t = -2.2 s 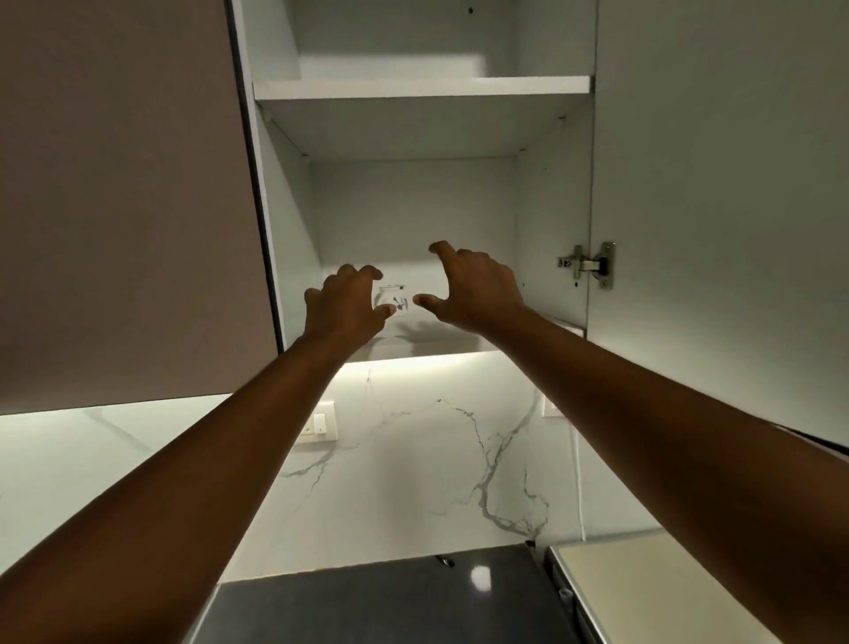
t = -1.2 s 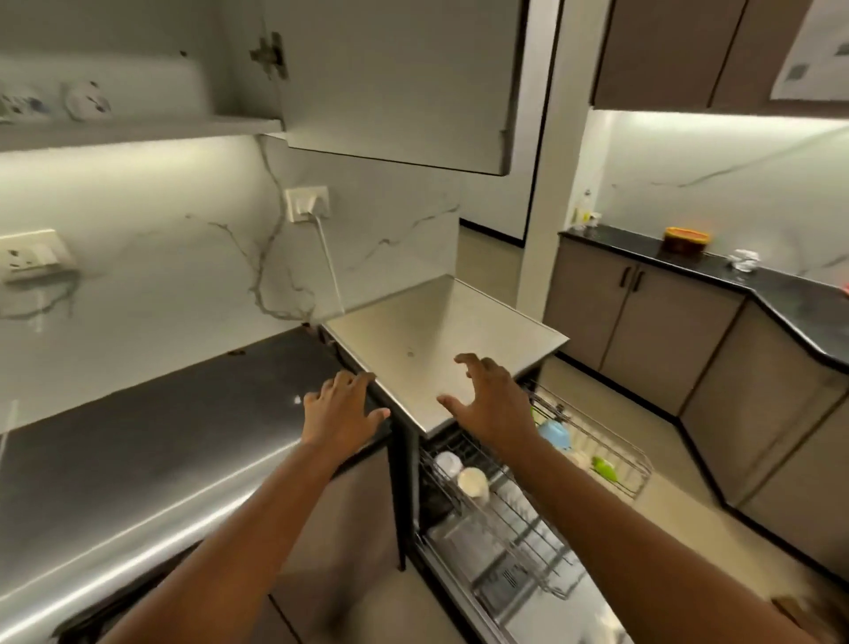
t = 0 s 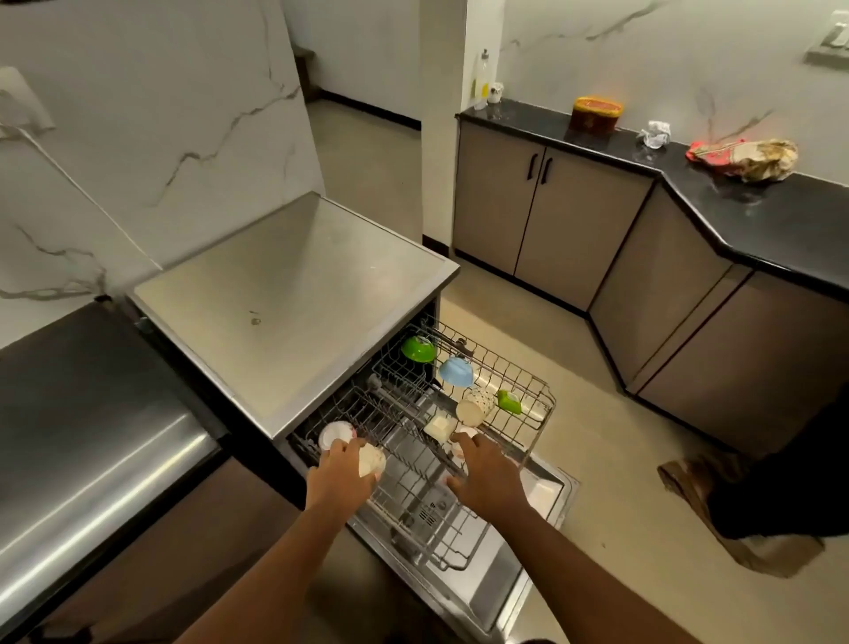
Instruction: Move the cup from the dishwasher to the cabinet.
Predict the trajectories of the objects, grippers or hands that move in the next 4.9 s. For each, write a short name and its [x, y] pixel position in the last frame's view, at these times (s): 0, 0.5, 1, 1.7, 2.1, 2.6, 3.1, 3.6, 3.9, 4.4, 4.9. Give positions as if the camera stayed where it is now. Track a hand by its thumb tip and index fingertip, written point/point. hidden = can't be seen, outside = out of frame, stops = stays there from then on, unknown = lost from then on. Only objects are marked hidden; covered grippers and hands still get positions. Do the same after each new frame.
cream mug with red flowers: [371, 461] [371, 461] [371, 461] [369, 459] [383, 471] [382, 476] [393, 471] [431, 460] [438, 480] outside hidden
white bowl with floral rim: [337, 436] [337, 436] [337, 436] [337, 436] [334, 438] [330, 447] [376, 422] [458, 419] [455, 429] [329, 549] outside
left hand: [376, 473]/[363, 439] [406, 455]/[374, 438] [404, 460]/[366, 452] [385, 459]/[351, 449] [406, 475]/[367, 452] [405, 483]/[367, 455] [414, 473]/[378, 449] [458, 464]/[418, 439] [472, 483]/[421, 455] outside/[197, 641] unknown
right hand: [443, 477]/[452, 437] [465, 437]/[462, 404] [458, 446]/[449, 421] [395, 438]/[384, 418] [349, 436]/[334, 413] [343, 452]/[317, 426] [381, 438]/[370, 401] [461, 436]/[453, 395] [462, 451]/[448, 402] [330, 607]/[316, 504] outside

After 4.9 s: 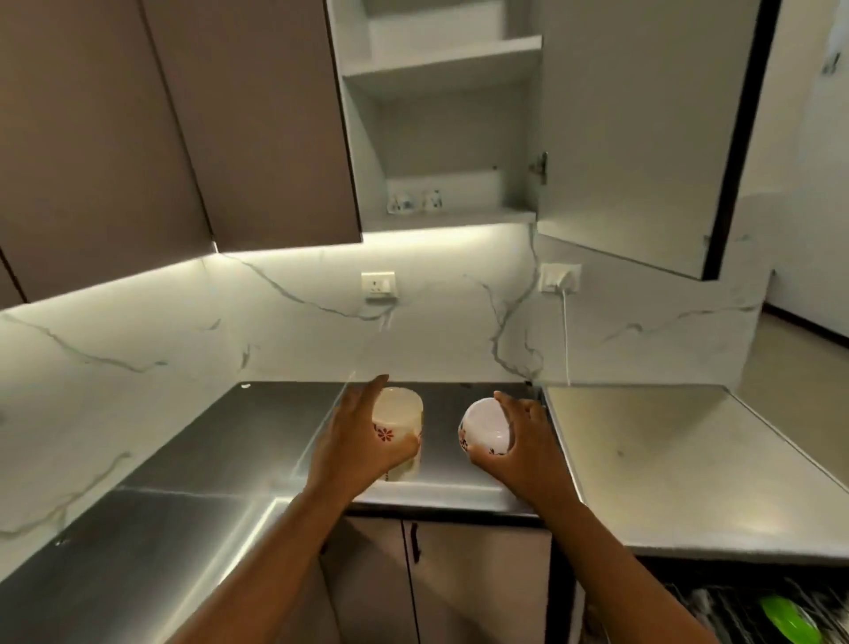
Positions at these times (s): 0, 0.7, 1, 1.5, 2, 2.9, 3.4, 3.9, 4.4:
cream mug with red flowers: [397, 430] [395, 202] [390, 170] [394, 189] [397, 195] stops
white bowl with floral rim: [486, 428] [457, 215] [448, 182] [436, 183] [457, 184] [498, 197] stops
left hand: [420, 437]/[386, 369] [411, 200]/[382, 166] [404, 165]/[382, 142] [410, 183]/[393, 171] [411, 191]/[394, 182] [423, 179]/[408, 163] [419, 178]/[404, 163] [438, 181]/[430, 164] [458, 232]/[452, 214]
right hand: [466, 449]/[496, 395] [444, 225]/[468, 192] [437, 192]/[458, 163] [425, 190]/[446, 167] [447, 186]/[466, 169] [486, 200]/[508, 190] [477, 190]/[499, 175] [456, 180]/[473, 166] [482, 217]/[501, 196]

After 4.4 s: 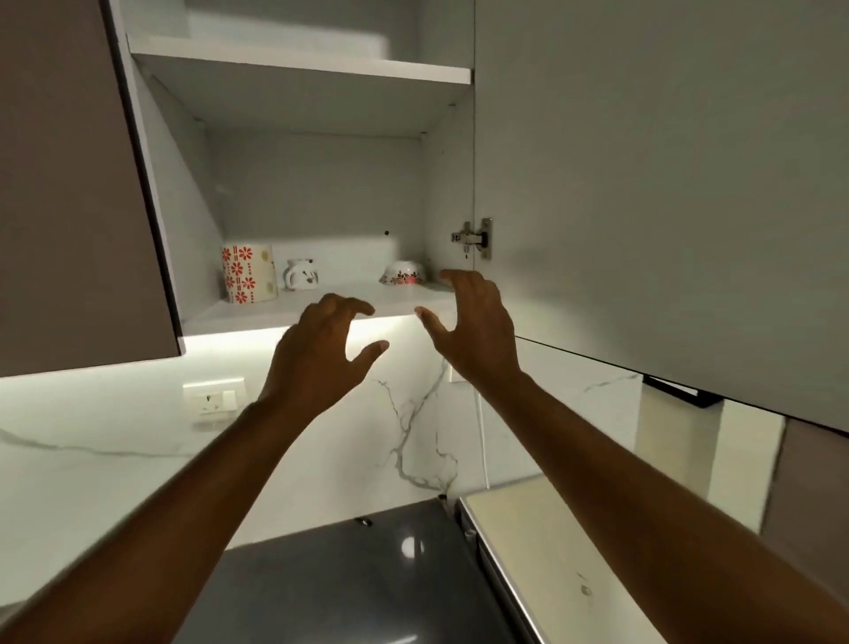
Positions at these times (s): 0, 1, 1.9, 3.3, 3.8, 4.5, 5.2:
left hand: [386, 340]/[369, 309] outside outside outside outside outside outside
right hand: [419, 311]/[444, 279] outside outside outside outside outside outside

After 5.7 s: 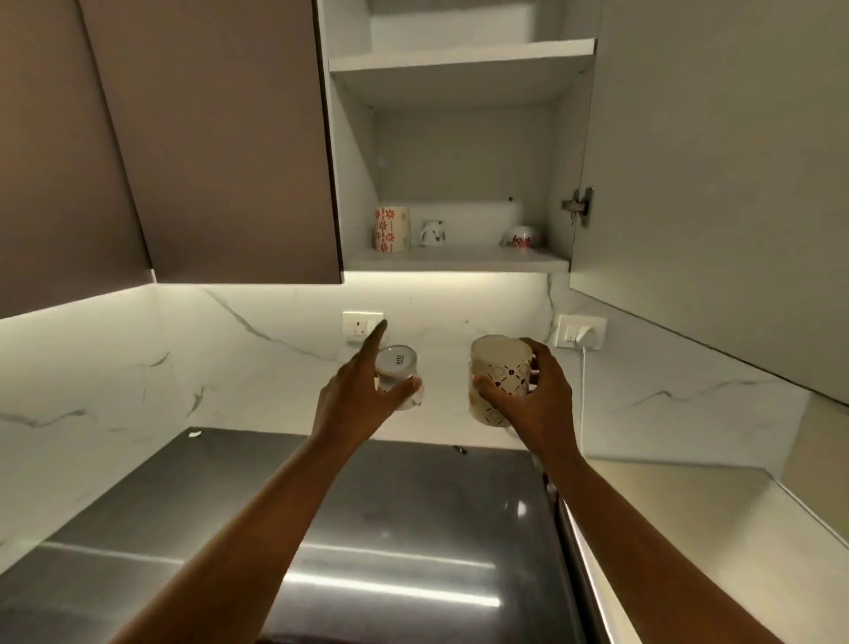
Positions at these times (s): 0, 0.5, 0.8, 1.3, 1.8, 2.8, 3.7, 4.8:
small white cup: [398, 374] [374, 221] [381, 189] [394, 184] [454, 211] [472, 235] [458, 222] hidden
cream mug with black geometric pattern: [501, 380] [450, 224] [416, 221] [389, 235] [389, 228] [389, 228] [389, 228] hidden
left hand: [421, 381]/[382, 322] [388, 217]/[366, 188] [390, 183]/[374, 159] [405, 177]/[388, 168] [468, 209]/[449, 204] [479, 233]/[463, 217] [460, 246]/[451, 231] outside
right hand: [477, 383]/[518, 342] [437, 215]/[468, 200] [403, 209]/[430, 199] [375, 226]/[398, 219] [477, 235]/[484, 227] [497, 236]/[499, 227] [483, 229]/[501, 217] outside

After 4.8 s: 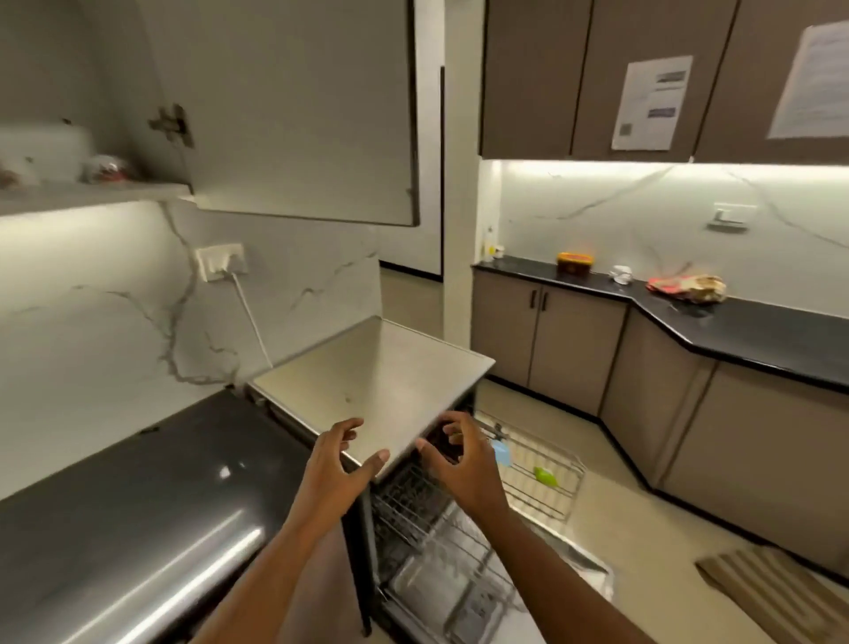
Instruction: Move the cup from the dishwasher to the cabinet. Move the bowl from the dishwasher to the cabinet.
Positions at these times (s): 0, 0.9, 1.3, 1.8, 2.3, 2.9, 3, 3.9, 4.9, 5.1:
small cream square bowl: hidden [492, 502] [492, 502] [492, 502] [494, 500] [492, 505] [491, 505] [491, 479] [315, 440] [207, 404]
small green square bowl: [545, 477] [545, 477] [545, 477] [545, 477] [545, 477] [547, 477] [547, 477] [532, 461] [385, 387] [306, 352]
left hand: [386, 456]/[366, 422] [528, 473]/[504, 452] [515, 447]/[496, 433] [514, 470]/[497, 466] [506, 505]/[484, 491] [503, 512]/[484, 494] [502, 512]/[482, 495] [501, 488]/[481, 466] [344, 445]/[298, 425] [237, 406]/[183, 386]
right hand: [419, 443]/[439, 419] [601, 486]/[618, 469] [575, 465]/[588, 458] [551, 462]/[560, 461] [539, 483]/[548, 476] [541, 480]/[555, 475] [541, 480]/[556, 476] [534, 475]/[538, 451] [391, 411]/[387, 372] [309, 376]/[307, 337]

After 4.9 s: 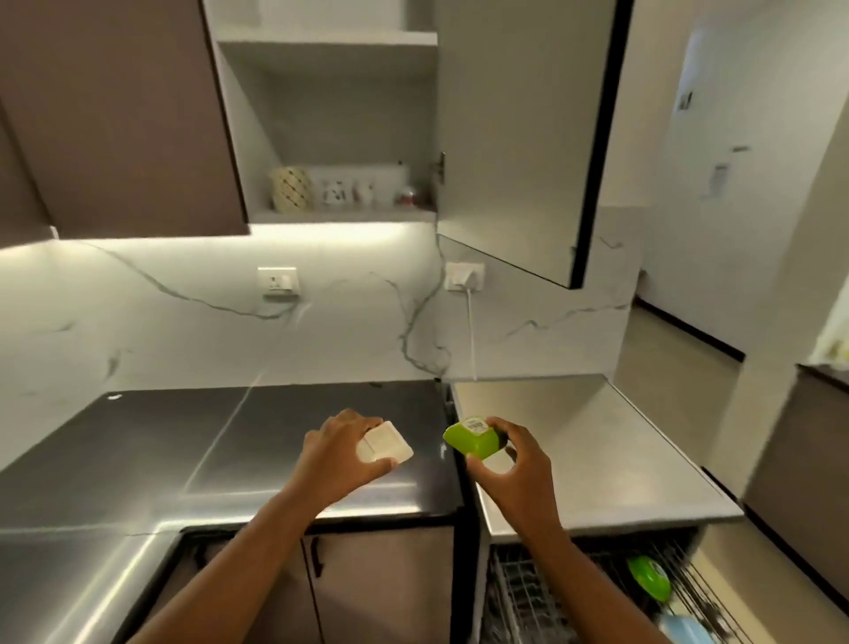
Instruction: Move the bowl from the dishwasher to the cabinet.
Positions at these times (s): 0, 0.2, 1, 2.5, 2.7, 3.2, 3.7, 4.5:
small cream square bowl: [385, 445] [329, 373] [321, 197] [338, 202] [334, 203] [334, 203] [334, 203] hidden
small green square bowl: [471, 437] [410, 368] [350, 190] [341, 194] [338, 194] [329, 194] [329, 194] hidden
left hand: [397, 463]/[385, 424] [338, 385]/[328, 355] [325, 204]/[315, 189] [339, 206]/[341, 200] [340, 186]/[339, 164] [362, 182]/[356, 149] [387, 287]/[390, 252] [545, 566]/[546, 503]
right hand: [468, 463]/[485, 424] [408, 390]/[425, 356] [355, 199]/[370, 183] [360, 206]/[355, 192] [358, 194]/[352, 185] [366, 165]/[379, 160] [412, 268]/[427, 255] [614, 632]/[655, 617]

